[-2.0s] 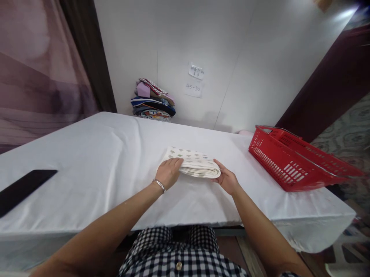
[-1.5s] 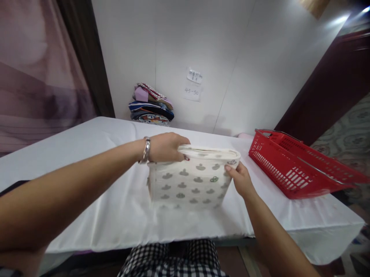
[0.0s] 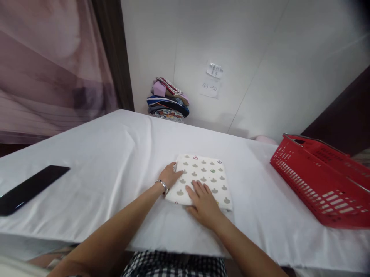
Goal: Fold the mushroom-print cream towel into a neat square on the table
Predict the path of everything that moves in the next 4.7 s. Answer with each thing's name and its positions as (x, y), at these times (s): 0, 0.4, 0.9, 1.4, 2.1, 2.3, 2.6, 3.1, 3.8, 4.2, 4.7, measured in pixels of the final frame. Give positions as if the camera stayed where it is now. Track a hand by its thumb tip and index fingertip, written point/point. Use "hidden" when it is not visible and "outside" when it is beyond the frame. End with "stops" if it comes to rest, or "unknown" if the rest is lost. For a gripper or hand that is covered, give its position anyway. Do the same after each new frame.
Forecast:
left hand: (181, 171)/(176, 163) (176, 165)/(176, 167) (181, 172)/(178, 169) (180, 171)/(178, 168) (179, 170)/(178, 168) (179, 170)/(178, 167) (179, 170)/(178, 167) (179, 169)/(178, 168) (179, 168)/(179, 165) (176, 165)/(174, 163) (183, 169)/(181, 160)
right hand: (188, 207)/(187, 187) (173, 200)/(172, 183) (169, 202)/(171, 183) (214, 197)/(214, 187) (190, 167)/(192, 157) (199, 159)/(202, 154) (196, 162)/(200, 155) (174, 160)/(176, 153) (220, 181)/(226, 172) (218, 176)/(221, 169) (220, 200)/(223, 185)

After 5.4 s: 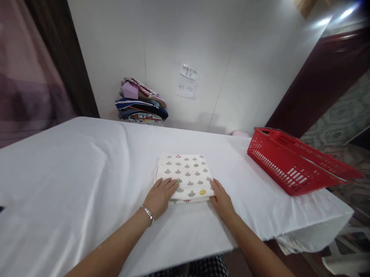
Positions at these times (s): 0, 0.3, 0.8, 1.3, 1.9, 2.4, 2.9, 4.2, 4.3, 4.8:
left hand: (163, 194)/(180, 185) (160, 193)/(174, 186) (161, 204)/(171, 188) (190, 195)/(184, 180) (191, 195)/(187, 180) (192, 196)/(187, 182) (193, 195)/(187, 181) (176, 185)/(170, 175) stops
right hand: (215, 196)/(211, 181) (215, 197)/(210, 182) (215, 196)/(210, 183) (214, 199)/(206, 187) (157, 174)/(157, 163) (162, 161)/(163, 156) (162, 158)/(165, 157) (171, 171)/(171, 162) (174, 167)/(175, 160) (202, 172)/(204, 165)

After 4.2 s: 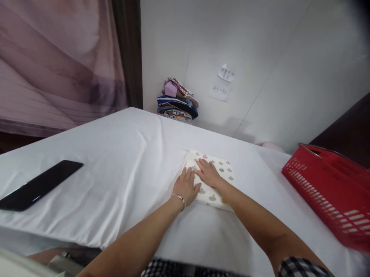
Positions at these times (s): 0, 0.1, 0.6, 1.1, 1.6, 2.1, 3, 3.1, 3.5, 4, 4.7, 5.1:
cream mushroom-print towel: (208, 178) (206, 178) (209, 177) (210, 177) (209, 179) (210, 181) (210, 179) (209, 179) (208, 180) (202, 184) (199, 175) (204, 180)
left hand: (199, 183)/(194, 171) (199, 183)/(194, 171) (198, 182)/(194, 172) (201, 173)/(197, 164) (182, 174)/(185, 171) (183, 190)/(178, 188) (191, 169)/(185, 170) (192, 168)/(188, 172) (194, 164)/(193, 168) (184, 163)/(182, 162) (180, 156)/(176, 162) (189, 165)/(189, 170)
right hand: (196, 168)/(196, 159) (199, 165)/(200, 158) (226, 178)/(229, 171) (230, 188)/(230, 180) (232, 200)/(233, 188) (226, 209)/(230, 190) (241, 188)/(237, 182) (238, 184)/(233, 181) (231, 187)/(229, 186) (229, 174)/(227, 171) (216, 173)/(217, 177) (221, 175)/(216, 176)

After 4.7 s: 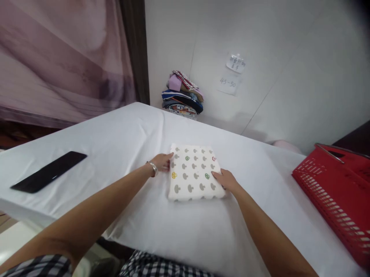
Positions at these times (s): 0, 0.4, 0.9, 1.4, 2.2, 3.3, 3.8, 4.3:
left hand: (176, 153)/(173, 158) (184, 162)/(184, 167) (186, 164)/(187, 166) (183, 162)/(182, 161) (180, 159)/(177, 163) (181, 164)/(178, 167) (182, 161)/(178, 167) (184, 183)/(173, 165)
right hand: (213, 172)/(214, 175) (217, 174)/(213, 175) (222, 174)/(216, 175) (218, 168)/(219, 164) (200, 176)/(200, 166) (192, 162)/(194, 155) (191, 198)/(191, 184) (218, 193)/(222, 182)

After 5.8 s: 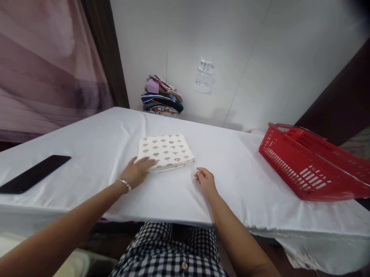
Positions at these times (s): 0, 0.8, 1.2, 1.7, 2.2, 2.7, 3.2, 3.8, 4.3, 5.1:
left hand: (146, 172)/(158, 163) (154, 167)/(158, 161) (154, 167)/(157, 161) (155, 166)/(157, 161) (155, 166)/(158, 161) (153, 165)/(156, 161) (159, 165)/(162, 163) (155, 164)/(161, 164) (178, 165)/(178, 166) (179, 166)/(181, 166)
right hand: (198, 172)/(196, 170) (190, 158)/(193, 163) (191, 159)/(191, 159) (192, 165)/(187, 161) (193, 163)/(188, 160) (191, 166)/(188, 161) (191, 164)/(185, 160) (192, 160)/(186, 158) stops

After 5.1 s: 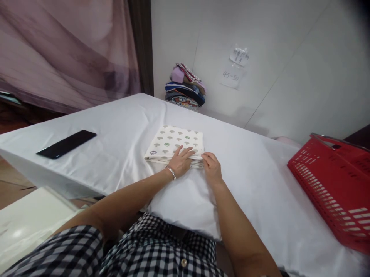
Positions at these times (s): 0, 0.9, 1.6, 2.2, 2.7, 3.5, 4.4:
left hand: (190, 163)/(192, 164) (188, 163)/(189, 164) (148, 161)/(149, 157) (149, 160)/(150, 161) (149, 161)/(151, 160) (174, 163)/(174, 163) (181, 160)/(181, 162)
right hand: (206, 160)/(199, 156) (197, 166)/(194, 159) (197, 166)/(194, 160) (198, 165)/(195, 159) (199, 165)/(195, 158) (199, 163)/(198, 156) (193, 140)/(191, 138)

